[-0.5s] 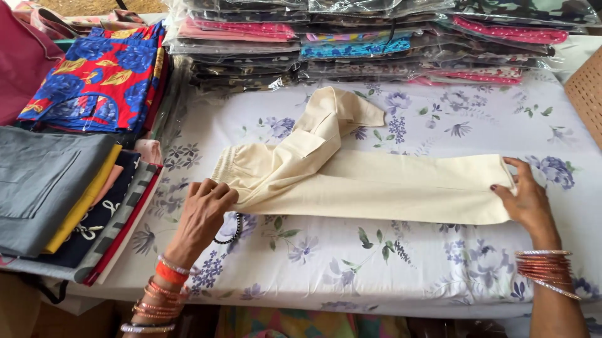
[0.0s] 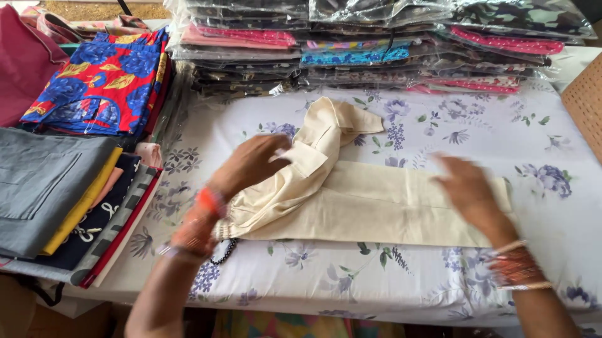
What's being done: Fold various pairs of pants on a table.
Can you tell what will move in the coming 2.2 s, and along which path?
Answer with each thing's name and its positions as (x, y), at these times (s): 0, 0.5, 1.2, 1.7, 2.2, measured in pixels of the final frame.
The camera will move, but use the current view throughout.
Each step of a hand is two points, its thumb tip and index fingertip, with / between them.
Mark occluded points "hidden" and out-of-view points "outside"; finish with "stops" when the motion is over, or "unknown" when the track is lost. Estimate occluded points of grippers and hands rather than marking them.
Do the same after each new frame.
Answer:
cream pants: (353, 197) (348, 195) (353, 200) (341, 207) (347, 210)
left hand: (290, 164)/(289, 148) (362, 135)/(351, 106) (226, 156)/(234, 153) (228, 152)/(224, 146) (251, 169)/(249, 162)
right hand: (431, 184)/(433, 159) (355, 205)/(351, 175) (357, 207)/(352, 178) (360, 207)/(353, 179) (376, 197)/(370, 172)

